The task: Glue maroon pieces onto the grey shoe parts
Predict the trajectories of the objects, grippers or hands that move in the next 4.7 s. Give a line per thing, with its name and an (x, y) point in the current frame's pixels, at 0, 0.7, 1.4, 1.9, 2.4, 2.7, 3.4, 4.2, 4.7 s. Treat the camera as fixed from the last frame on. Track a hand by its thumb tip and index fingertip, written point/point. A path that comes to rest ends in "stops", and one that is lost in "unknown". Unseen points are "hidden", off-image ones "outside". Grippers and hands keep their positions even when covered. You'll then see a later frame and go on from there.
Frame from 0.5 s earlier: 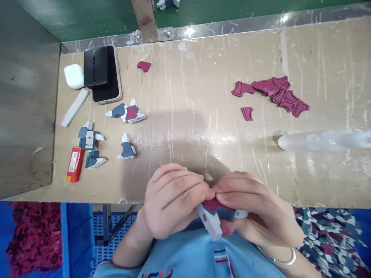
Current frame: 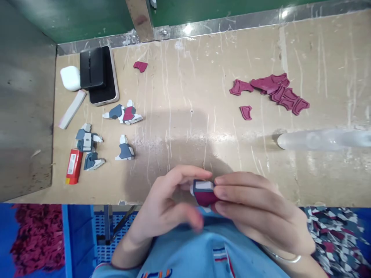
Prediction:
grey shoe part with maroon panel: (204, 193) (209, 184) (282, 177) (347, 174) stops
grey shoe part: (153, 3) (153, 3) outside (95, 11) (120, 114) (190, 168) (184, 167) stops
clear glue bottle: (322, 140) (322, 140) (322, 140) (322, 140) (327, 140) (271, 173) (264, 187) (269, 187) (273, 187)
left hand: (212, 212)/(212, 174) (200, 177)/(202, 169) outside unknown
right hand: (220, 200)/(207, 208) (211, 196)/(204, 174) (294, 180)/(287, 178) outside/(325, 185) (347, 125)/(308, 139) (268, 186)/(246, 160) (232, 188)/(229, 161) unknown

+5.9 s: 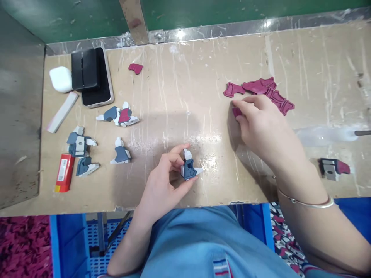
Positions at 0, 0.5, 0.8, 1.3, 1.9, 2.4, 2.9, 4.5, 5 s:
grey shoe part: (189, 168) (188, 166) (187, 166) (185, 167) (187, 173) (187, 172) (196, 171) (213, 177) (211, 194)
maroon plastic piece: (237, 112) (193, 164) (190, 167) (187, 170) (184, 176) (184, 174) (191, 176) (209, 183) (203, 187)
left hand: (195, 176)/(181, 168) (192, 176)/(181, 168) (189, 177)/(183, 169) (193, 182)/(177, 173) (195, 184)/(178, 173) (194, 178)/(180, 172) (194, 181)/(199, 174) (207, 193)/(206, 190) (201, 188)/(208, 187)
right hand: (239, 111)/(230, 103) (203, 176)/(185, 174) (196, 179)/(184, 177) (197, 181)/(188, 186) (198, 185)/(207, 190) (198, 182)/(207, 194) (197, 181)/(199, 158) (217, 177)/(205, 168) (206, 196)/(206, 192)

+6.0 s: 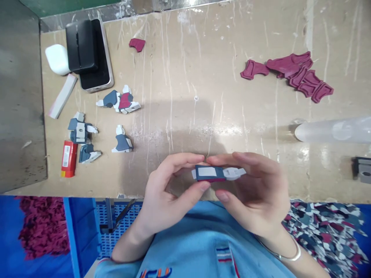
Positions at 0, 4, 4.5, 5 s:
grey shoe part: (122, 141) (183, 162) stops
clear glue bottle: (336, 130) hidden hidden (268, 184)
left hand: (207, 181)/(206, 160) (190, 173)/(197, 145) stops

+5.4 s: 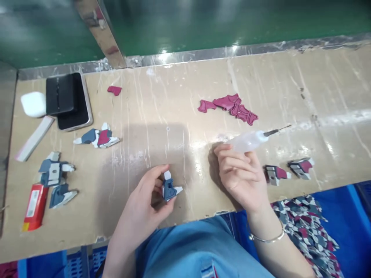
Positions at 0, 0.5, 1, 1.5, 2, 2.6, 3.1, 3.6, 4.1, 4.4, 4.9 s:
grey shoe part: (169, 188) (169, 187) (180, 188) (179, 191) (176, 198) (176, 193) (181, 188) (178, 188) stops
clear glue bottle: (246, 142) (243, 153) stops
maroon plastic piece: (252, 118) (251, 117) (226, 145) (179, 196) (169, 202) (172, 196) (176, 191) (172, 190) (170, 187) (172, 186) (174, 187)
left hand: (168, 194)/(168, 169) (169, 193)/(169, 168) (184, 198)/(174, 163) (181, 203)/(177, 167) (181, 206)/(174, 175) (182, 204)/(183, 176) (177, 201)/(181, 194) (167, 210)/(178, 194) (163, 205)/(174, 194) (167, 204)/(176, 194) (173, 202)/(178, 194)
right hand: (246, 145)/(220, 147) (250, 115)/(255, 113) unknown

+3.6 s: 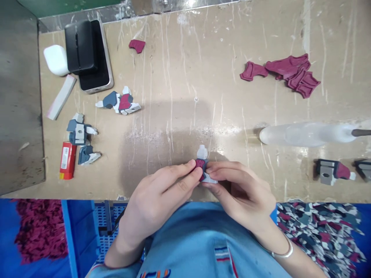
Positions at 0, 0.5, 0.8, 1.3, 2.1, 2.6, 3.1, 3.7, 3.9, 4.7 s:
grey shoe part: (202, 165) (200, 164) (200, 164) (201, 163) (202, 164) (221, 171) (223, 181) (220, 182) (212, 196) (222, 209)
maroon plastic piece: (199, 165) (196, 162) (198, 162) (199, 163) (200, 163) (217, 173) (216, 189) (216, 187) (210, 193) (214, 196)
left hand: (189, 186)/(202, 172) (184, 180)/(196, 171) (188, 179)/(198, 171) (194, 179)/(200, 172) (200, 179)/(201, 171) (219, 191)/(216, 157) (217, 193)/(221, 166) (218, 187)/(212, 178) (212, 184)/(205, 180) (211, 203)/(209, 206)
right hand: (205, 179)/(208, 181) (200, 175)/(197, 177) (203, 175)/(202, 178) (204, 174)/(205, 178) (205, 174)/(207, 178) (216, 183)/(226, 194) (209, 188)/(212, 177) (218, 195)/(210, 174) (214, 206)/(212, 184) (223, 219)/(220, 200)

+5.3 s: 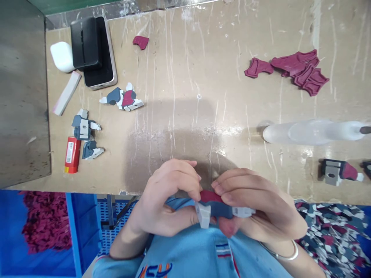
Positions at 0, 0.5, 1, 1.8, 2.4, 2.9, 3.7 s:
grey shoe part: (218, 208) (217, 208) (211, 195) (217, 195) (297, 174) (366, 156) (366, 156)
grey shoe part: (112, 97) (112, 97) (112, 97) (112, 97) (112, 97) (114, 111) (200, 175)
clear glue bottle: (311, 131) (311, 131) (311, 131) (311, 131) (311, 131) (311, 131) (304, 151)
maroon plastic piece: (210, 197) (210, 197) (206, 187) (210, 184) (282, 171) outside outside
left hand: (220, 212)/(199, 207) (223, 218)/(200, 213) (207, 193)/(205, 186) (205, 191)/(195, 200) (177, 148)/(170, 129) (114, 113)/(111, 99) (206, 186)/(197, 179)
right hand: (221, 220)/(210, 207) (221, 220)/(214, 207) (200, 205)/(226, 212) (213, 193)/(233, 200) unknown

